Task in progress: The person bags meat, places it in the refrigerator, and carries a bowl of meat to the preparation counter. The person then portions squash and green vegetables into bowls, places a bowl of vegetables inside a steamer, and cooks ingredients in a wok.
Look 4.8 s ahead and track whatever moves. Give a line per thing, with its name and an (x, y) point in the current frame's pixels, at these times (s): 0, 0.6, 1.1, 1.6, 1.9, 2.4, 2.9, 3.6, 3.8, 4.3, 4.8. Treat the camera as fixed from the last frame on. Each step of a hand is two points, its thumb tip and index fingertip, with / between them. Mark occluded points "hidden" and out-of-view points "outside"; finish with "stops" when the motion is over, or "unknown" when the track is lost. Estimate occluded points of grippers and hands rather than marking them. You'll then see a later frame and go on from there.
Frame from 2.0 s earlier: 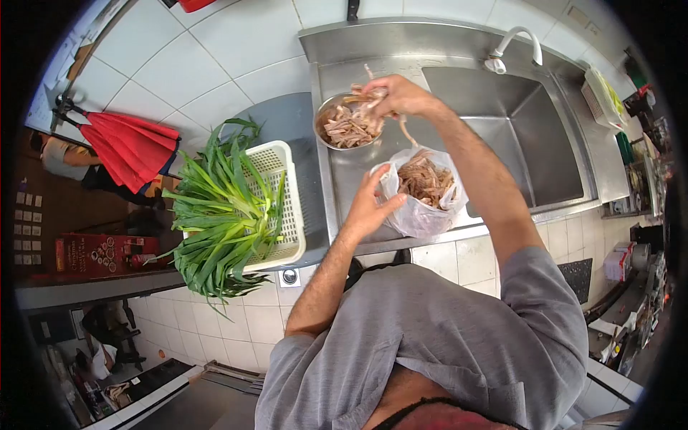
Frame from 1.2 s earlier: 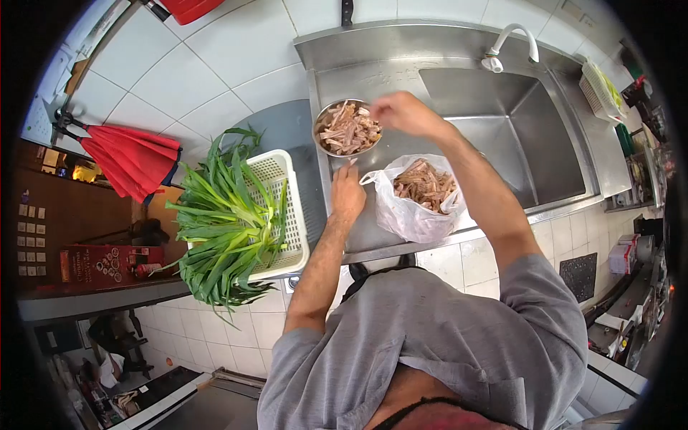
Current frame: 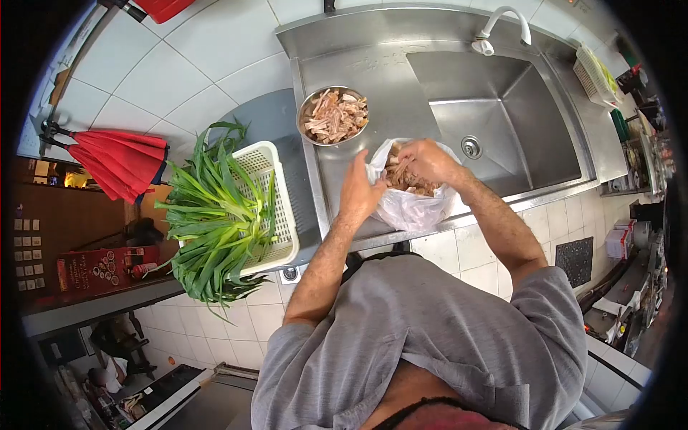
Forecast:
white plastic bag of meat: (410, 188) (412, 187) (410, 186) (411, 184) (407, 182) (407, 188) (410, 188) (428, 195) (419, 197) stops
handful of meat strips: hidden hidden hidden (418, 149) (395, 119) (312, 112) hidden hidden hidden hidden hidden
left hand: (382, 182)/(365, 151) (403, 226)/(395, 190) (380, 198)/(366, 175) (371, 182)/(368, 180) (361, 175)/(361, 175) (374, 188)/(381, 175) (374, 172)/(365, 173) (428, 165)/(421, 152) (427, 165)/(422, 153) (419, 155)/(414, 155) (426, 160)/(424, 153)
right hand: (409, 166)/(400, 161) (416, 215)/(400, 188) (409, 207)/(405, 198) (419, 167)/(413, 157) (420, 150)/(410, 141) (328, 119)/(319, 117) (406, 148)/(395, 139) (441, 147)/(442, 147) (431, 156)/(431, 155) (442, 155)/(433, 152) (431, 174)/(429, 168)

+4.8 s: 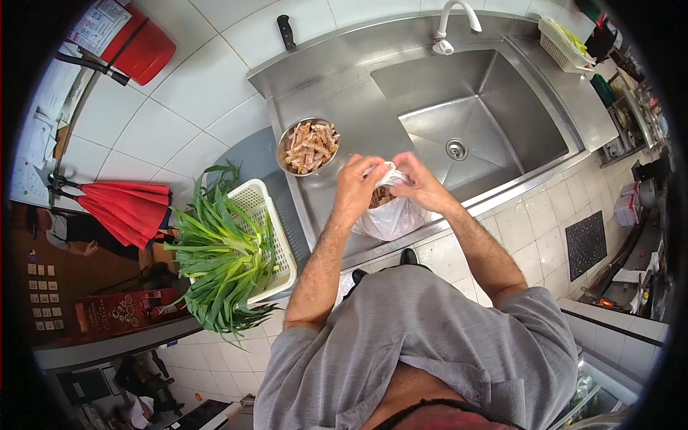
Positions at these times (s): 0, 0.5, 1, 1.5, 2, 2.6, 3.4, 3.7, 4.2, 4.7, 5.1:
left hand: (386, 171)/(384, 165) (381, 173)/(384, 178) (379, 176)/(378, 182) (380, 176)/(382, 179) (346, 179)/(353, 186) (373, 168)/(375, 172) (366, 191)/(368, 186) (379, 192)/(375, 189) (383, 194)/(381, 190) (378, 184)/(381, 188) (364, 193)/(360, 195)
right hand: (394, 184)/(391, 178) (387, 180)/(387, 173) (384, 188)/(384, 173) (391, 180)/(390, 176) (412, 167)/(407, 169) (377, 185)/(373, 181) (383, 176)/(382, 185) (380, 179)/(383, 185) (390, 188)/(391, 171) (381, 194)/(383, 187) (400, 199)/(403, 197)

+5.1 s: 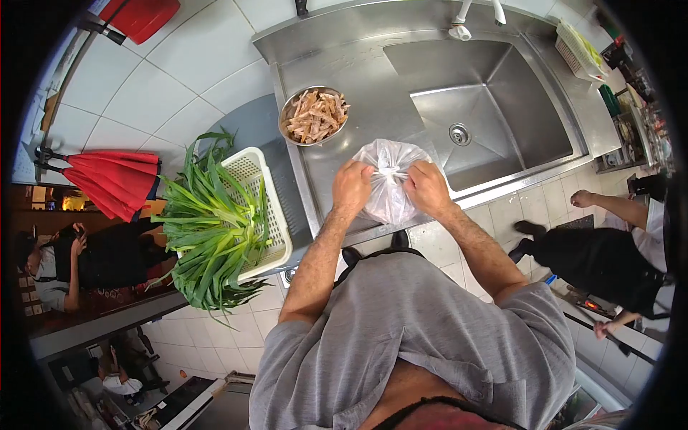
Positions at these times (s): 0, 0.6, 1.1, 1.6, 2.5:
white plastic bag of meat: (389, 183) (379, 192) (355, 207) (203, 313) (143, 377)
left hand: (373, 169)/(368, 170) (268, 249)/(266, 245) (257, 351)/(258, 351) outside outside
right hand: (411, 179)/(414, 176) (377, 170)/(385, 168) (331, 176)/(349, 175) (178, 301)/(186, 297) (140, 380)/(140, 376)

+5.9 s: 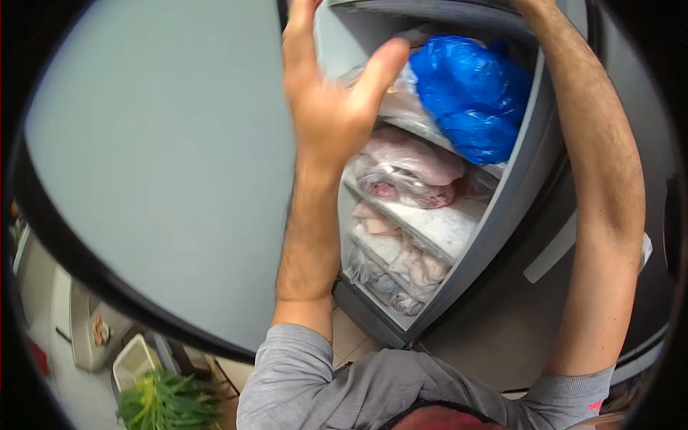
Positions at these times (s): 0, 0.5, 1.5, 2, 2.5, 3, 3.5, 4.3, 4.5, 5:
steel bowl of meat strips: (100, 330) (100, 330) (100, 330) (100, 330) (100, 330) (98, 327) (98, 299) (114, 194) (117, 186) (115, 178)
grey refrigerator door: (167, 172) (210, 265) (361, 234) (361, 234) (361, 234) hidden hidden hidden hidden hidden
left hand: (386, 85)/(292, 14) (110, 329)/(99, 313) (149, 387)/(146, 373) (100, 345)/(101, 342) (96, 341)/(99, 347) (95, 322)/(99, 332) (98, 296)/(97, 304) (111, 195)/(110, 197) (115, 187)/(113, 189) (115, 178)/(112, 181)
right hand: outside outside (248, 405)/(233, 392) (196, 322)/(189, 313) (138, 285)/(132, 281) (130, 244)/(127, 242) (125, 211)/(123, 211) (184, 195)/(186, 196) (186, 186)/(188, 186) (160, 172)/(162, 173)

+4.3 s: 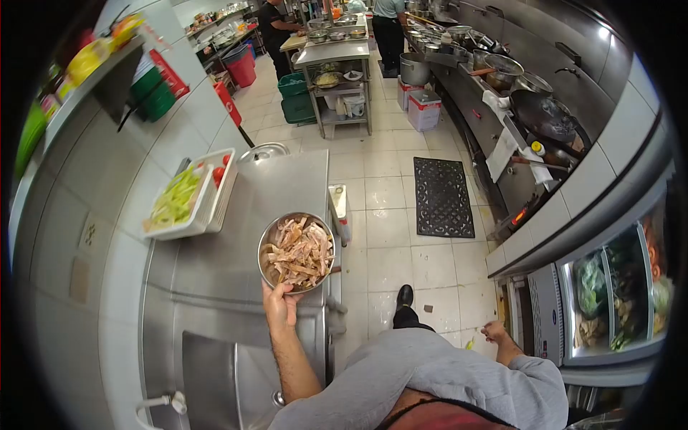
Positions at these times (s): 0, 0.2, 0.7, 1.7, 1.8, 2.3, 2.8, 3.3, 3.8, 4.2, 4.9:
steel bowl of meat strips: (297, 253) (311, 193) (299, 111) (268, 85) (263, 83) (249, 66) (219, 67) (219, 62) (222, 57) (234, 46) (257, 37)
left hand: (289, 288)/(275, 262) (307, 215)/(293, 199) (298, 117)/(287, 115) (271, 84)/(262, 87) (265, 81)/(257, 85) (247, 65)/(242, 67) (218, 65)/(214, 67) (217, 63)/(214, 64) (219, 57)/(218, 58) (230, 47)/(231, 47) (253, 37)/(254, 37)
right hand: (480, 330)/(482, 330) (484, 281)/(485, 280) (424, 161)/(425, 161) (307, 75)/(306, 76) (299, 76)/(298, 77) (276, 65)/(276, 66) (239, 67)/(239, 68) (244, 71)/(246, 72) (238, 59)/(240, 60) (257, 62)/(258, 63) (275, 46)/(277, 46)

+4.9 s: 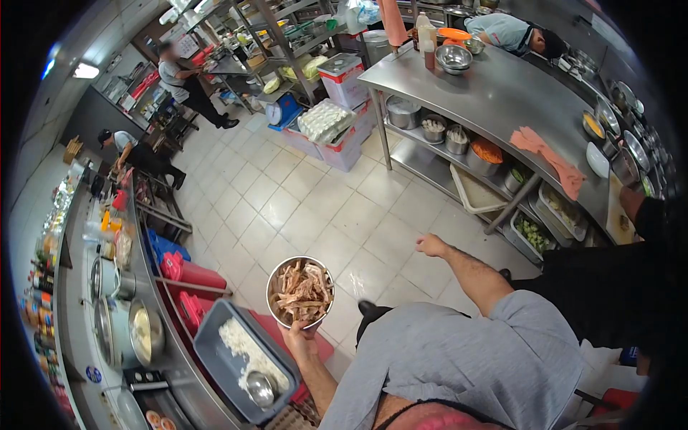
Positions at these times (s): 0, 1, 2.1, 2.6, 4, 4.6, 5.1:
steel bowl of meat strips: (300, 292) (308, 87) (366, 43) (384, 54) (482, 345) outside outside
left hand: (303, 322)/(285, 306) (299, 94)/(295, 92) (357, 41)/(361, 43) (369, 49)/(382, 49) (502, 322)/(505, 333) (572, 417)/(573, 414) unknown
right hand: (418, 250)/(418, 246) (359, 94)/(361, 93) (391, 68)/(392, 72) (382, 82)/(387, 86) (461, 339)/(463, 357) outside outside

